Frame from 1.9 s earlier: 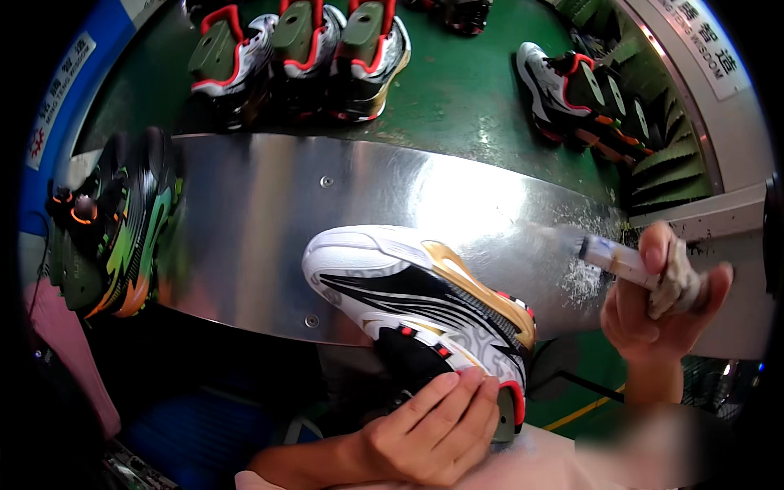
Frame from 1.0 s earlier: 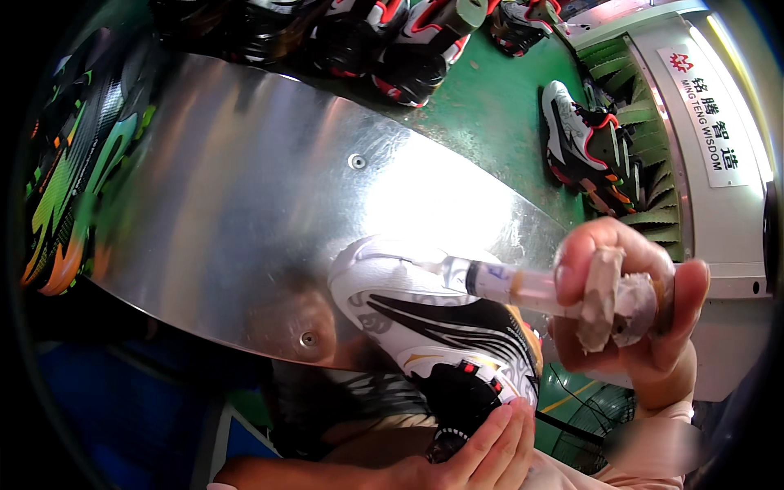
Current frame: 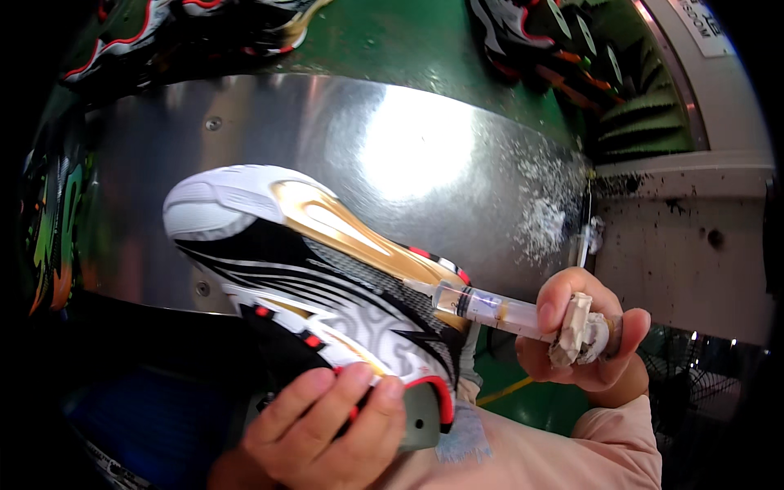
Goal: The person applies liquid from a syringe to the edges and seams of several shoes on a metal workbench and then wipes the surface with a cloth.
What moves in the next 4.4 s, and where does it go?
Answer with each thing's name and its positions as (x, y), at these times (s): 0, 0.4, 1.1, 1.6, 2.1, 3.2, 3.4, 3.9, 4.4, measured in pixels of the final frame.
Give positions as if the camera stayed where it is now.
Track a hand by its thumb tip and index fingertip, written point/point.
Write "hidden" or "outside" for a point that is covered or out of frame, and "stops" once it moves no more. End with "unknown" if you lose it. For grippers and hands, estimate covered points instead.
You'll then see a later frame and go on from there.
clear syringe with taped grip: (521, 317) (551, 342) (428, 304) (455, 356) (562, 342) (576, 301) (543, 243) (413, 319) (576, 388)
white, black and gold sneaker: (325, 288) (323, 301) (324, 274) (323, 273) (357, 281) (455, 259) (453, 250) (309, 333) (349, 339)
left hand: (390, 424)/(389, 407) (364, 423)/(379, 411) (374, 414)/(388, 397) (396, 411)/(397, 389) (429, 409)/(428, 379) (511, 197)/(485, 116) (529, 327)/(562, 238) (309, 430)/(305, 444) (321, 420)/(298, 432)
right hand: (673, 315)/(508, 312) (678, 309)/(542, 331) (562, 293)/(509, 228) (527, 455)/(491, 355) (674, 354)/(546, 342) (625, 321)/(545, 295) (585, 231)/(561, 229) (654, 237)/(377, 284) (681, 436)/(573, 391)

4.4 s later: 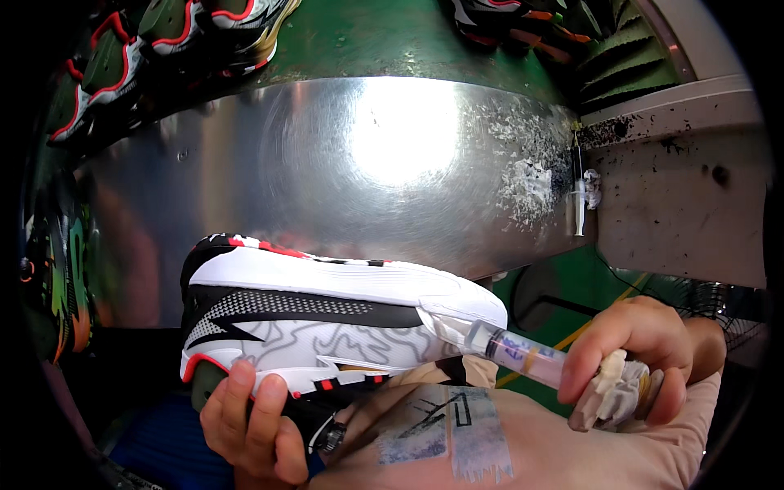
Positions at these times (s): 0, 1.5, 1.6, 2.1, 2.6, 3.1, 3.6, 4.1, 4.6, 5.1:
clear syringe with taped grip: (551, 365) (589, 214) (589, 211) (576, 183) (570, 186) (566, 193) (101, 247) (106, 257) (189, 280) (371, 288)
white, black and gold sneaker: (337, 331) outside outside outside stops
white, black and gold sneaker: (251, 31) (251, 31) (251, 31) (220, 49) (284, 177) (237, 297) (318, 295) (328, 284) (308, 283) (291, 289)
left hand: (307, 410)/(283, 422) outside outside (168, 58)/(153, 27) (362, 235)/(436, 149) (315, 426)/(297, 431) (374, 459)/(359, 437) (366, 467)/(352, 434) (375, 462)/(358, 420) (372, 446)/(353, 431)
right hand: (686, 427)/(556, 367) (631, 264)/(574, 215) (637, 257)/(581, 218) (582, 197)/(567, 175) (573, 197)/(561, 187) (586, 185)/(560, 181) unknown

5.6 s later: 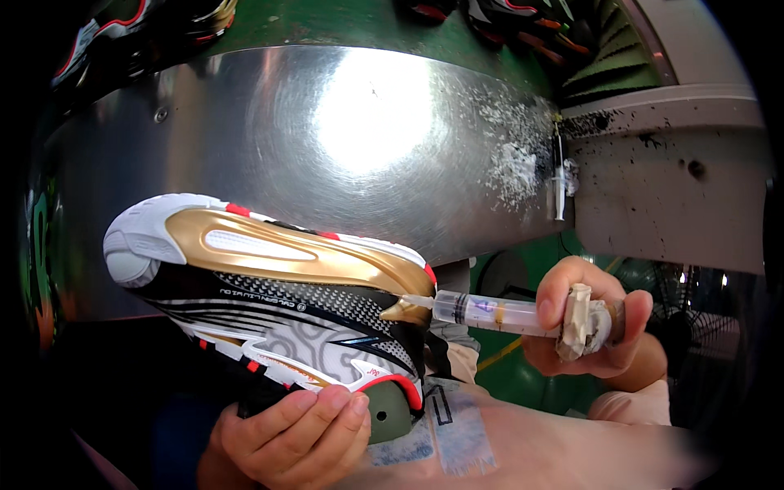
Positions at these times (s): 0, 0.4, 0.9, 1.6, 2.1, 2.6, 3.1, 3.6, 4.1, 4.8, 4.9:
clear syringe with taped grip: (524, 317) (491, 283) (331, 250) (377, 299) (460, 350) (503, 320) (539, 292) (534, 254) (551, 241) (280, 135) (309, 232)
white, black and gold sneaker: (282, 306) (284, 285) (267, 261) (268, 251) (272, 256) (280, 264) (302, 269) (406, 196) (454, 195) (288, 322) (274, 325)
left hand: (348, 425)/(352, 422) (347, 421)/(360, 405) (332, 413)/(348, 386) (340, 408)/(354, 386) (367, 408)/(375, 382) (357, 399)/(375, 385) (397, 403)/(394, 390) (388, 257)/(463, 170) (441, 145)/(405, 40) (276, 433)/(253, 443) (273, 424)/(268, 439)
right hand: (667, 296)/(512, 317) (485, 218)/(476, 257) (355, 392)/(370, 157) (419, 305)/(447, 213) outside/(492, 334) (634, 419)/(504, 348) (666, 318)/(542, 303) (617, 286)/(515, 266) (610, 272)/(520, 249) outside/(260, 198) outside/(330, 231)

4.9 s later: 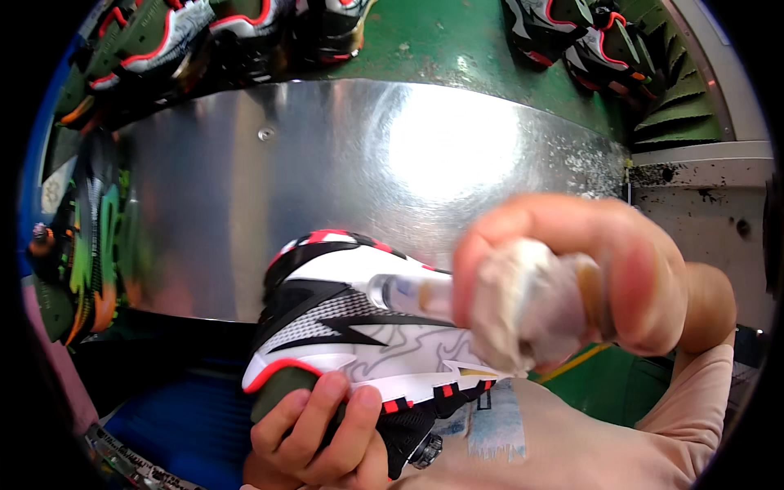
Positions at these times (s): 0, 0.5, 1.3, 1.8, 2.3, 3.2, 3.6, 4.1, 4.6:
clear syringe with taped grip: (484, 304) (611, 357) (610, 267) (647, 237) (628, 230) (618, 222) (535, 170) (284, 166) (456, 234)
white, black and gold sneaker: (368, 337) (399, 342) (408, 248) (460, 150) (519, 8) stops
white, black and gold sneaker: (331, 27) (331, 27) (331, 27) (331, 27) (331, 27) (389, 187) (404, 270) (414, 265) (402, 265)
left hand: (368, 421)/(358, 433) (378, 423)/(338, 426) (366, 309)/(358, 172) (473, 149)/(406, 51) outside (507, 263)/(510, 225) (468, 401)/(485, 384) (490, 411)/(492, 374) (488, 391)/(494, 367)
right hand: (680, 243)/(460, 281) (717, 382)/(614, 358) (657, 277)/(582, 271) (680, 268)/(623, 231) (657, 251)/(617, 228) (618, 233)/(612, 218) unknown

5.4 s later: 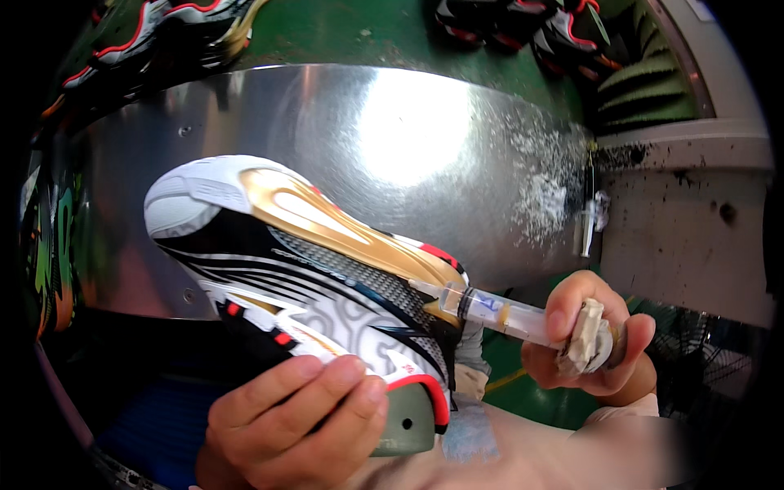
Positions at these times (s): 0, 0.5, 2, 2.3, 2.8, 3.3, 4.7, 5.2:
clear syringe with taped grip: (533, 325) (540, 333) (454, 384) (479, 407) (563, 343) (558, 300) (585, 271) (587, 258)
white, black and gold sneaker: (312, 282) (311, 297) (298, 268) (310, 263) (343, 279) (485, 227) (362, 266) (315, 187)
left hand: (367, 418)/(374, 411) (346, 417)/(363, 406) (358, 426)/(374, 411) (365, 414)/(377, 405) (382, 399)/(394, 390) (424, 277)/(489, 180) (335, 371)/(370, 380) (152, 225)/(227, 30)
right hand: (677, 323)/(513, 320) (653, 311)/(519, 303) outside/(474, 350) outside/(497, 403) (673, 356)/(540, 344) (624, 328)/(526, 306) (541, 358)/(562, 271) (580, 287)/(573, 246)

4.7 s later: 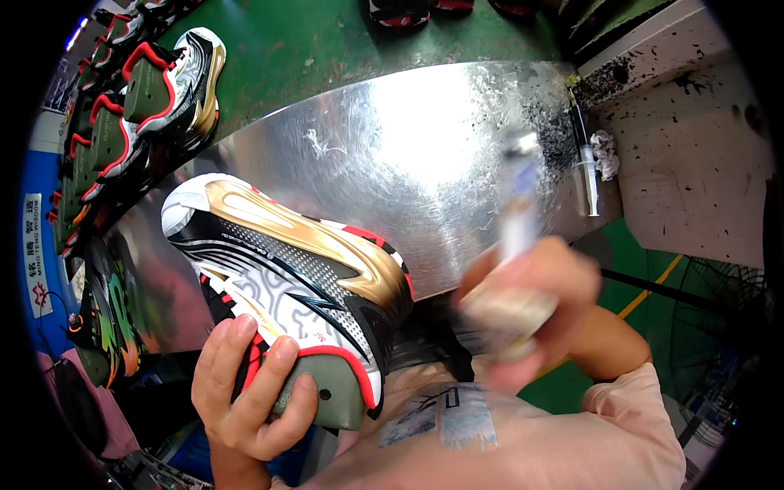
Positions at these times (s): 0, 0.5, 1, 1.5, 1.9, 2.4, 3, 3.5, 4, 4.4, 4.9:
clear syringe with taped grip: (514, 257) (563, 225) (482, 216) (154, 292) (208, 327) (380, 409) (538, 336) (545, 259) (559, 168) (539, 213) (541, 205)
white, black and gold sneaker: (294, 288) (222, 246) (294, 340) (287, 337) (284, 342) (312, 342) (302, 314) (312, 277) (287, 2) outside outside
white, black and gold sneaker: (178, 92) (178, 92) (178, 92) (178, 92) (178, 92) (178, 92) (178, 92) (178, 92) (189, 72) (199, 57) (199, 228)
left hand: (291, 372)/(302, 379) (151, 292)/(135, 183) (263, 403)/(259, 406) (257, 422)/(260, 405) (266, 429)/(262, 417) (281, 426)/(248, 412) (268, 385)/(189, 339) (279, 348)/(179, 264) outside (224, 38)/(179, 34) (234, 319)/(150, 248)
right hand: (464, 368)/(466, 266) (555, 265)/(546, 214) (706, 210)/(493, 220) (78, 222)/(172, 277) (100, 322)/(229, 326) outside/(411, 406) (684, 353)/(532, 338) (629, 268)/(519, 264) (558, 240)/(543, 179) (513, 272)/(525, 221) (535, 235)/(534, 200)

